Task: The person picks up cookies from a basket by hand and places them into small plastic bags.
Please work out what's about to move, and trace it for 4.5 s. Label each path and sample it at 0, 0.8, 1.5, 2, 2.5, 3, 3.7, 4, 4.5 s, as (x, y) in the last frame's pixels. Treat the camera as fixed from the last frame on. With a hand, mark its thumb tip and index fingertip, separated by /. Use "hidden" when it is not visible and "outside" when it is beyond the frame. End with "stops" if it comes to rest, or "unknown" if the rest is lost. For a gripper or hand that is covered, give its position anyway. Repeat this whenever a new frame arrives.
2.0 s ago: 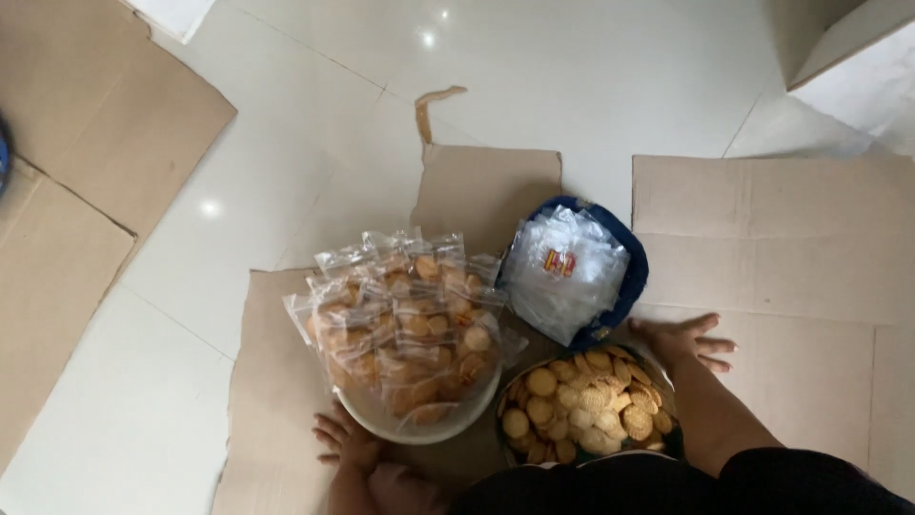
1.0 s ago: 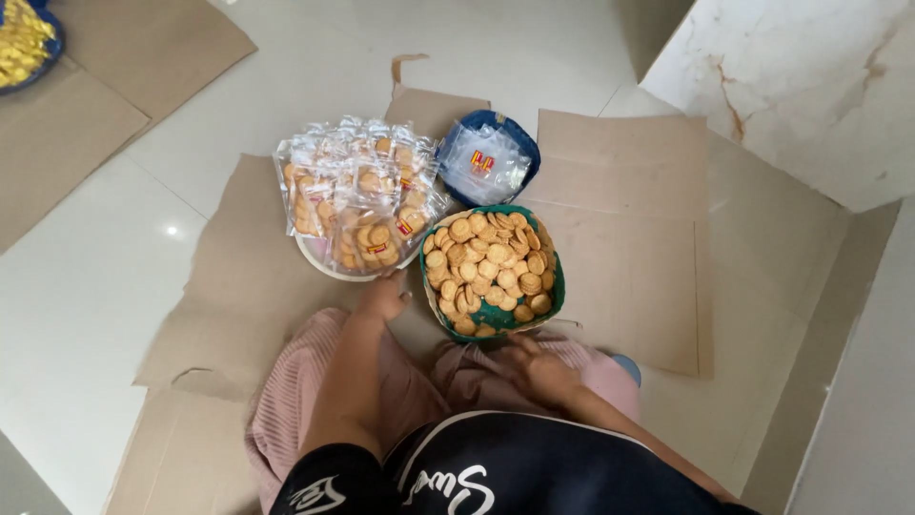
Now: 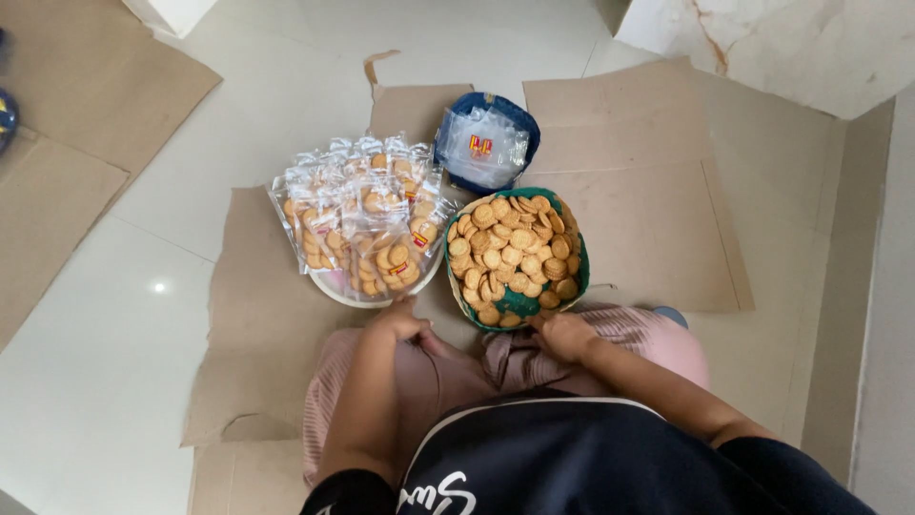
clear plastic bag with red and yellow label: (482, 147) (515, 129) (506, 147) (531, 168) (482, 232) (447, 274) (471, 307) (477, 298) (480, 301)
left hand: (429, 324)/(413, 298) (504, 340)/(501, 335) (493, 329)/(491, 319) (504, 317)/(496, 324) (500, 317)/(501, 317) (411, 253)/(432, 232) (438, 251)/(484, 260) (437, 246)/(492, 252) (450, 249)/(500, 261)
right hand: (532, 341)/(535, 326) (534, 178)/(533, 152) (532, 164)/(535, 163) (566, 189)/(564, 185) (537, 246)/(534, 255) (475, 332)/(460, 329) (466, 278)/(462, 257) (477, 275)/(480, 240) (484, 276)/(486, 246)

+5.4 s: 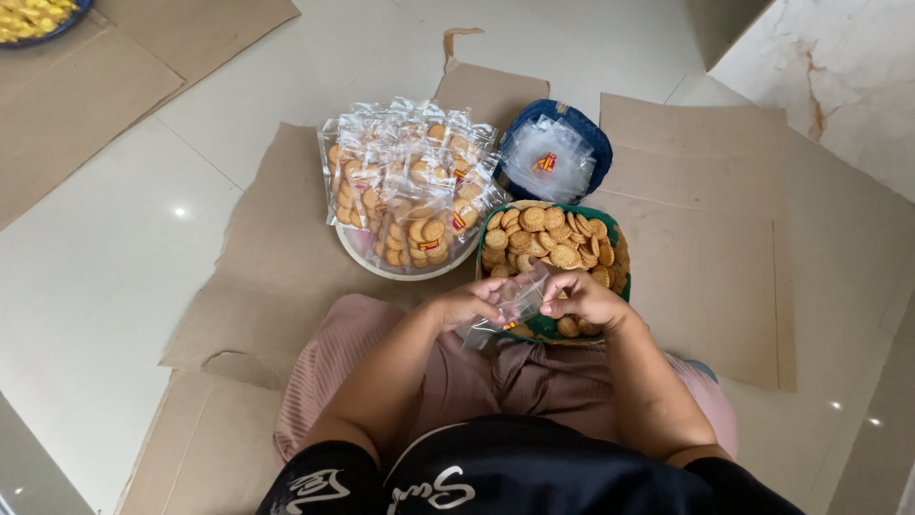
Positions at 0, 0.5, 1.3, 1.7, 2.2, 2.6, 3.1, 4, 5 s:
clear plastic bag with red and yellow label: (508, 308) (502, 297) (492, 291) (488, 301) (492, 312) (506, 327) (501, 314) (492, 300) (509, 321)
round golden cookie: hidden hidden hidden (573, 236) (561, 236) (538, 282) (510, 299) (498, 285) (517, 310)
left hand: (505, 319)/(519, 286) (505, 281)/(509, 273) (479, 263)/(500, 267) (476, 268)/(499, 290) (475, 280)/(500, 289) (495, 294)/(519, 305) (484, 280)/(515, 296) (475, 266)/(504, 289) (493, 284)/(521, 310)
right hand: (543, 318)/(546, 308) (558, 257)/(559, 239) (548, 277)/(555, 254) (568, 237)/(567, 229) (572, 238)/(572, 235) (544, 285)/(556, 274) (546, 274)/(552, 266) (560, 267)/(566, 257) (546, 284)/(550, 265)

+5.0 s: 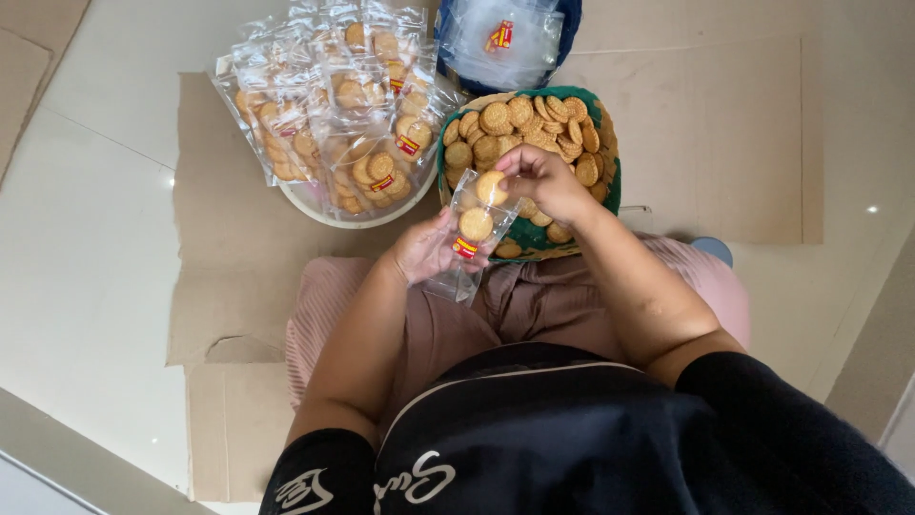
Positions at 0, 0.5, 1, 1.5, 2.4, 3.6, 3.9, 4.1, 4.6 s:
clear plastic bag with red and yellow label: (470, 239) (461, 238) (448, 172) (446, 190) (466, 237) (459, 188) stops
round golden cookie: (476, 225) (460, 232) (430, 181) (431, 188) (456, 235) (413, 191) (408, 189) (417, 194) (420, 196)
round golden cookie: (492, 187) (481, 220) (482, 174) (468, 194) (474, 243) (428, 204) (423, 204) (432, 206) (438, 210)
left hand: (442, 204)/(481, 223) (437, 203)/(479, 221) (430, 206)/(434, 205) (423, 200)/(420, 194) (440, 212)/(460, 211) (414, 199)/(417, 193) (410, 196)/(412, 193) (414, 196)/(418, 197) (417, 198)/(425, 197)
right hand: (499, 188)/(498, 164) (492, 204)/(486, 198) (487, 180)/(496, 162) (490, 201)/(484, 183) (494, 227)/(481, 221) (496, 208)/(503, 202) (467, 229)/(469, 209) (474, 220)/(495, 217) (489, 209)/(486, 193)

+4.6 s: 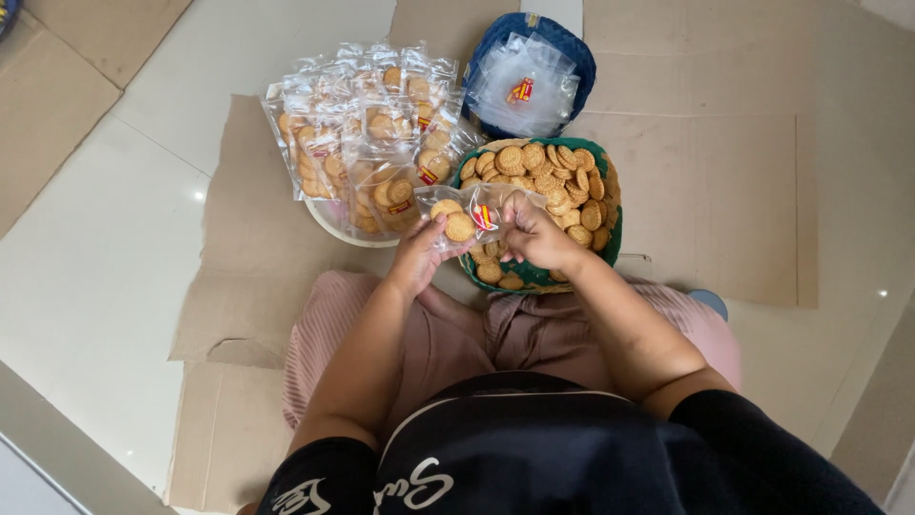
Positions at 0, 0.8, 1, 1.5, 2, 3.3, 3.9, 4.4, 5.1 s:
clear plastic bag with red and yellow label: (482, 216) (472, 223) (475, 224) (477, 245) (476, 232) (433, 183) (433, 191) (446, 204) (459, 212)
round golden cookie: (445, 213) (436, 209) (440, 209) (448, 225) (441, 217) (392, 195) (394, 199) (406, 204) (420, 208)
round golden cookie: (459, 227) (444, 231) (448, 232) (447, 247) (443, 242) (409, 217) (408, 221) (416, 229) (428, 232)
round golden cookie: hidden hidden hidden hidden hidden hidden (542, 175) (528, 177) (520, 190)
left hand: (442, 214)/(449, 215) (435, 214)/(438, 214) (438, 216)/(440, 214) (457, 232)/(457, 227) (452, 224)/(452, 224) (394, 199)/(410, 200) (395, 203)/(411, 205) (403, 209)/(420, 215) (421, 210)/(436, 219)
right hand: (507, 233)/(506, 217) (487, 239)/(475, 228) (485, 241)/(476, 233) (493, 275)/(485, 260) (490, 259)/(483, 243) (570, 194)/(576, 181) (552, 179)/(557, 158) (538, 177)/(545, 161) (525, 188)/(538, 178)

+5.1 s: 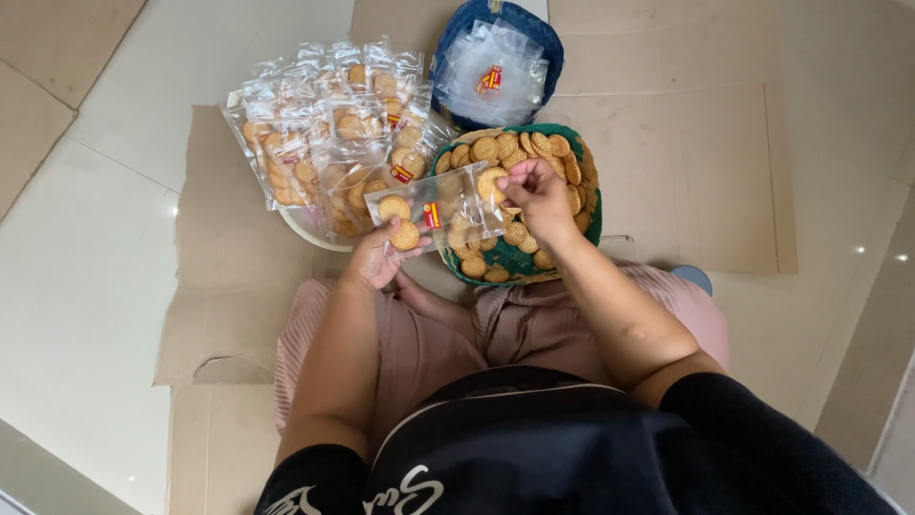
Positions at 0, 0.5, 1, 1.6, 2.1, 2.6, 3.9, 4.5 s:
clear plastic bag with red and yellow label: (435, 212) (443, 213) (452, 211) (456, 215) (454, 213) (452, 211) (420, 203) (416, 199)
round golden cookie: (395, 210) (402, 212) (415, 210) (420, 218) (417, 217) (414, 217) (378, 216) (373, 214)
round golden cookie: (405, 235) (412, 236) (426, 236) (435, 243) (431, 243) (431, 243) (398, 239) (397, 237)
round golden cookie: (493, 185) (443, 220) (448, 211) (451, 215) (444, 212) (440, 210) (401, 206) (397, 203)
left hand: (395, 213)/(412, 220) (405, 213)/(416, 219) (421, 218)/(430, 222) (429, 223)/(435, 223) (417, 215)/(435, 224) (435, 228)/(434, 223) (401, 213)/(395, 210) (394, 211)/(391, 205)
right hand: (498, 182)/(510, 171) (473, 232)/(464, 197) (463, 225)/(466, 214) (465, 224)/(467, 211) (479, 225)/(466, 201) (490, 229)/(464, 203) (499, 184)/(499, 168) (518, 212)/(515, 174)

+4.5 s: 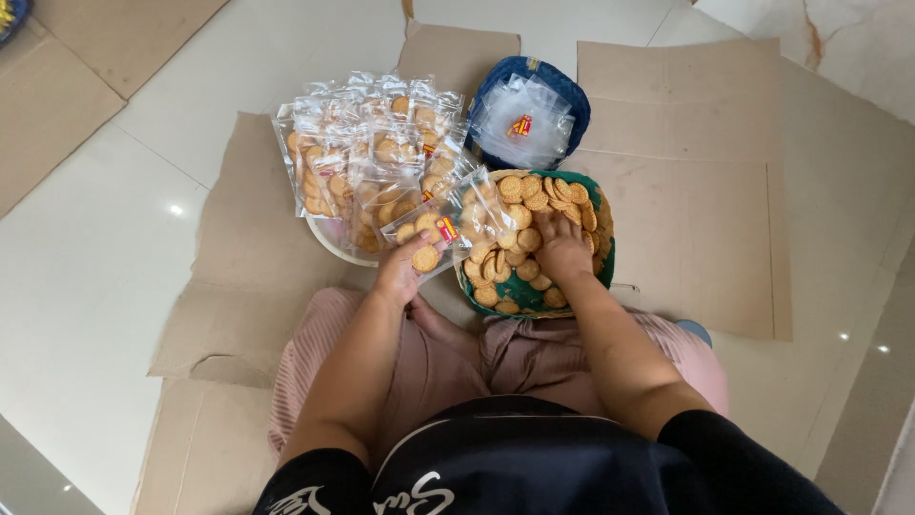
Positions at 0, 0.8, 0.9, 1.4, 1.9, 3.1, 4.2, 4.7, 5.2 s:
clear plastic bag with red and yellow label: (449, 225) (447, 226) (445, 225) (454, 234) (460, 241) (469, 249) (477, 251) stops
round golden cookie: (406, 233) (404, 232) (401, 232) (410, 235) (415, 238) (432, 240) (438, 244) stops
round golden cookie: (425, 257) (423, 257) (421, 257) (425, 262) (429, 265) (441, 268) (448, 271) stops
round golden cookie: (430, 226) (428, 225) (425, 225) (434, 232) (440, 236) (457, 239) (465, 243) stops
round golden cookie: hidden (546, 221) (539, 215) (540, 208) (535, 209) (487, 257) (476, 261) stops
left hand: (427, 233)/(424, 227) (424, 234)/(422, 231) (422, 234)/(419, 231) (428, 238)/(426, 236) (436, 245)/(431, 238) (458, 249)/(450, 236) (467, 254)/(459, 238) (474, 268)/(467, 227) (468, 253)/(464, 229)
right hand: (540, 251)/(543, 216) (552, 222)/(555, 214) (553, 215)/(554, 205) (554, 207)/(556, 199) (546, 209)/(554, 202) (497, 265)/(490, 237) (502, 261)/(491, 252) (499, 257)/(500, 255) (496, 259)/(495, 248)

